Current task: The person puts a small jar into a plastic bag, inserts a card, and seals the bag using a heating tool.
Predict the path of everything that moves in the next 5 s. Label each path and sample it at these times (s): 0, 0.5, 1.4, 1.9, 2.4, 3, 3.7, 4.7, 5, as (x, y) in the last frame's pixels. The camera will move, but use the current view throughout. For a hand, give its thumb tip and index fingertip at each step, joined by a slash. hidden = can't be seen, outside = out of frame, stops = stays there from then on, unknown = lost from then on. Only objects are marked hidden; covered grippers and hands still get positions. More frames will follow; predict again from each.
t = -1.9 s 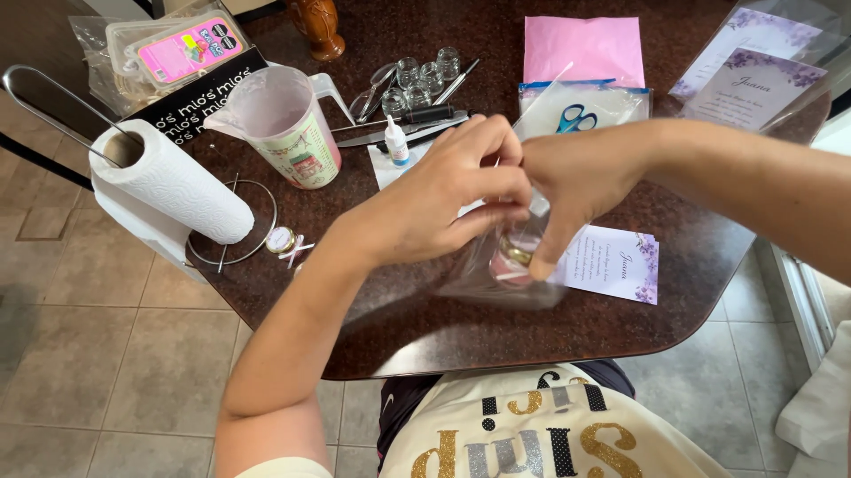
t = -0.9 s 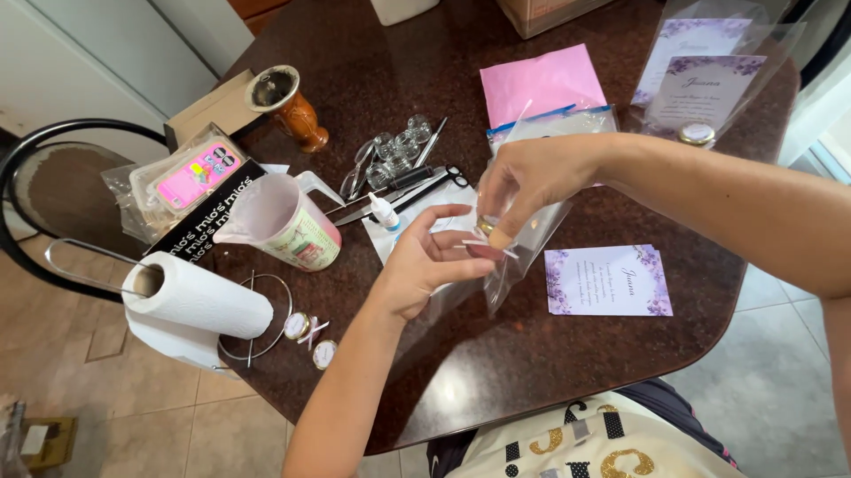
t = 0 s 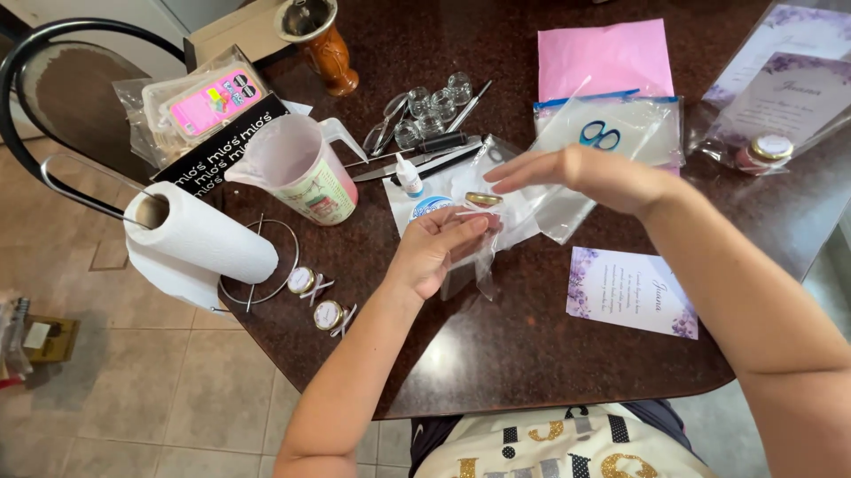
small pink jar with gold lid: (481, 211) (474, 213) (486, 226) (485, 224) (472, 228) (469, 226) (476, 208) (478, 215) (484, 195)
clear plastic bag: (489, 232) (482, 238) (497, 219) (507, 219) (495, 219) (489, 234) (504, 209) (504, 210) (504, 188)
left hand: (492, 218)/(486, 210) (484, 216)/(478, 205) (484, 238)/(483, 225) (488, 230)/(487, 217) (478, 220)/(476, 200) (477, 216)/(475, 205) (491, 238)/(482, 189) (476, 219)/(467, 204) (458, 207)/(472, 210)
right hand: (525, 185)/(497, 182) (483, 240)/(485, 200) (535, 181)/(541, 181) (505, 258)/(480, 202) (500, 232)/(496, 215) (482, 263)/(474, 219) (474, 232)/(479, 191) (486, 248)/(491, 206) (480, 219)/(495, 188)

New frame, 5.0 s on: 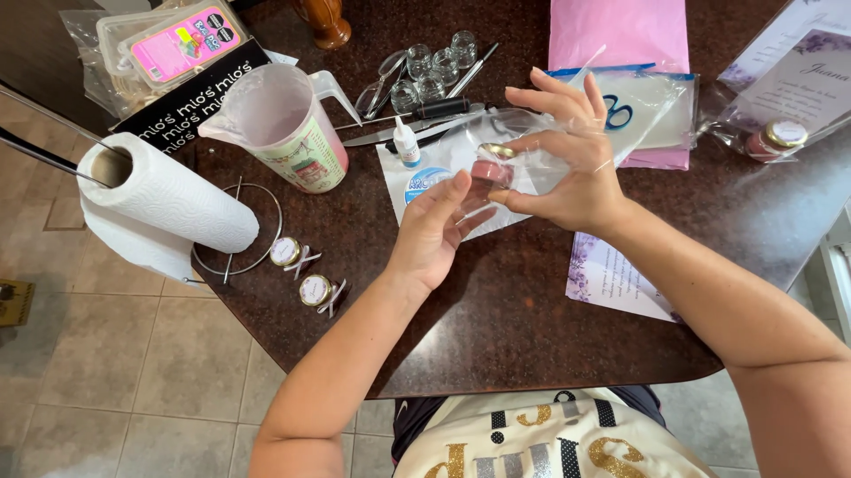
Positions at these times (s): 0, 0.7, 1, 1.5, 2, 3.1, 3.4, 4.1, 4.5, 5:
small pink jar with gold lid: (493, 166) (494, 188) (511, 213) (507, 259) stops
clear plastic bag: (516, 159) (521, 166) (534, 190) (516, 252) (529, 260) (540, 276) (536, 276) (546, 286) (537, 274) (541, 275)
left hand: (465, 178)/(478, 182) (489, 203)/(487, 185) (507, 235)/(504, 183) (481, 278)/(481, 246) (511, 290)/(506, 223) (492, 297)/(492, 236) (500, 256)/(512, 231) (515, 299)/(509, 223) (514, 266)/(516, 223) (512, 265)/(516, 226)
right hand: (488, 192)/(507, 159) (537, 178)/(539, 175) (554, 181)/(538, 175) (551, 255)/(549, 246) (570, 272)/(564, 190) (564, 291)/(564, 247) (531, 272)/(545, 261) (541, 289)/(559, 273) (526, 311)/(525, 273) (530, 309)/(534, 285)

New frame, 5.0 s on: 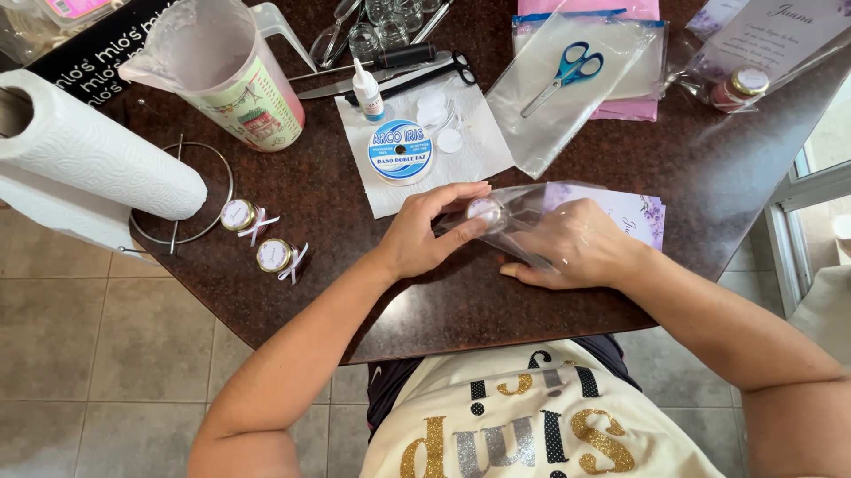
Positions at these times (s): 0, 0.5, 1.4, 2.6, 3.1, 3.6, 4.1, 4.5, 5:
clear plastic bag: (519, 226) (517, 235) (551, 212) (551, 212) (551, 212) (551, 212) (510, 206) (507, 205) (490, 209)
purple floral card: (606, 218) (606, 218) (619, 223) (791, 116) (706, 168) (722, 176) (616, 173) (562, 170) (534, 156)
left hand: (486, 224)/(489, 183) (486, 229)/(488, 182) (446, 337)/(448, 337) (633, 344)/(642, 320) (526, 189)/(571, 171) (516, 224)/(527, 215) (466, 197)/(468, 202) (484, 190)/(463, 201) (505, 219)/(464, 126)
right hand: (503, 269)/(507, 244) (478, 295)/(466, 244) (642, 269)/(668, 196) (834, 213)/(822, 222) (831, 146)/(812, 106) (789, 157)/(824, 150) (721, 118)/(708, 125) (634, 113)/(616, 131) (596, 88)/(588, 86)

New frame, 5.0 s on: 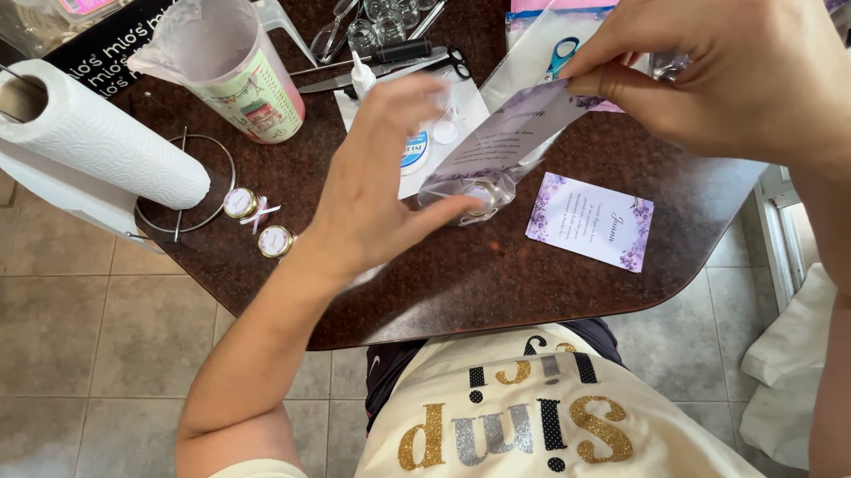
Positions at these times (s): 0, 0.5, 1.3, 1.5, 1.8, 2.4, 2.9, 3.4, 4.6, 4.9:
purple floral card: (512, 135) (500, 147) (470, 163) (467, 168) (470, 174) (456, 168) (452, 174) (451, 180) (460, 173) (462, 172)
left hand: (490, 202)/(449, 111) (504, 172)/(495, 130) (462, 190)/(458, 138) (465, 180)/(473, 155) (493, 181)/(489, 158) (445, 160)/(453, 154) (454, 170)/(457, 136) (437, 185)/(435, 182) (440, 217)/(413, 205) (462, 221)/(461, 163)
right hand: (573, 75)/(565, 73) (548, 102)/(556, 104) (528, 128)/(511, 142) (524, 140)/(510, 149) (524, 156)/(519, 161) (508, 168)/(513, 148) (522, 153)/(518, 124) (480, 151)/(482, 150) (477, 172)/(451, 152) (525, 185)/(526, 120)

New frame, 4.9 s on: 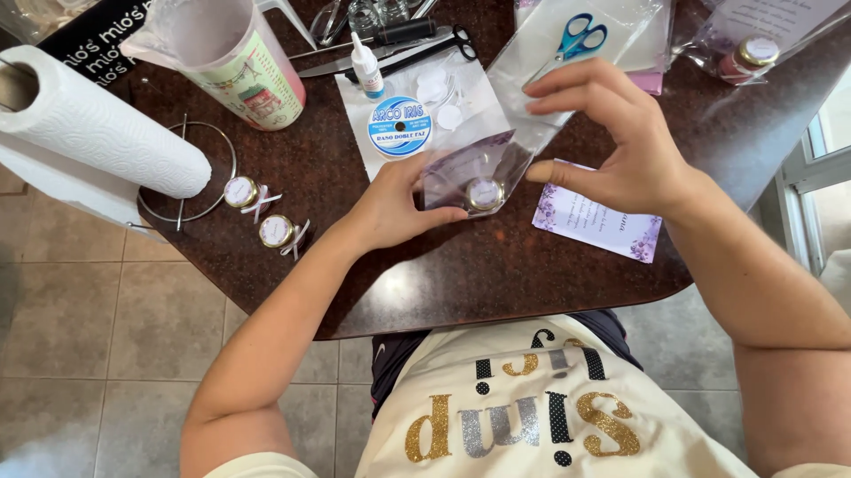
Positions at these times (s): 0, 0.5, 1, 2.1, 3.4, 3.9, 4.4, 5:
clear plastic bag: (472, 173) (475, 170) (474, 164) (473, 166) (478, 150) (494, 147) stops
purple floral card: (465, 165) (469, 163) (465, 160) (465, 162) (476, 121) stops
black-handled metal rod tool: (391, 33) (391, 33) (391, 33) (391, 33) outside (587, 0) (549, 73) (551, 103)
left hand: (466, 214)/(466, 154) (470, 206)/(467, 202) (468, 205)/(460, 205) (468, 206)/(466, 186) (447, 171)/(426, 101) (501, 129)/(496, 130) (527, 163)/(524, 165) (529, 166)/(527, 169)
right hand: (531, 178)/(533, 109) (518, 173)/(517, 117) (498, 163)/(521, 118) unknown

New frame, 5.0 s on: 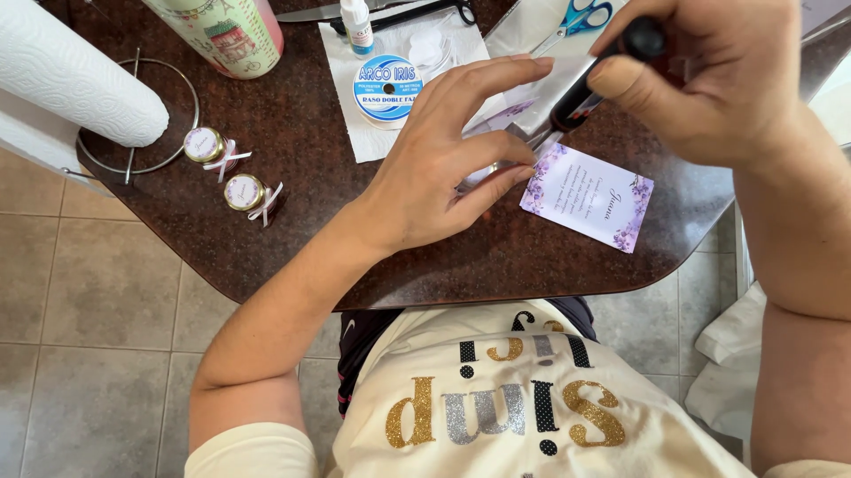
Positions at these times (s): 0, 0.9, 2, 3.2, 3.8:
clear plastic bag: (503, 135) (505, 138) (505, 139) (485, 141) (475, 145)
purple floral card: (503, 114) (503, 114) (503, 114) (503, 114) (467, 139)
black-handled metal rod tool: (580, 100) (582, 97) (580, 89) hidden (560, 80)
left hand: (532, 162)/(529, 164) (535, 166)/(532, 166) (537, 167)/(534, 168) (504, 151)/(501, 140) (445, 136)/(447, 123)
right hand: (594, 64)/(595, 46) (606, 51)/(609, 42) (593, 43)/(602, 42) unknown

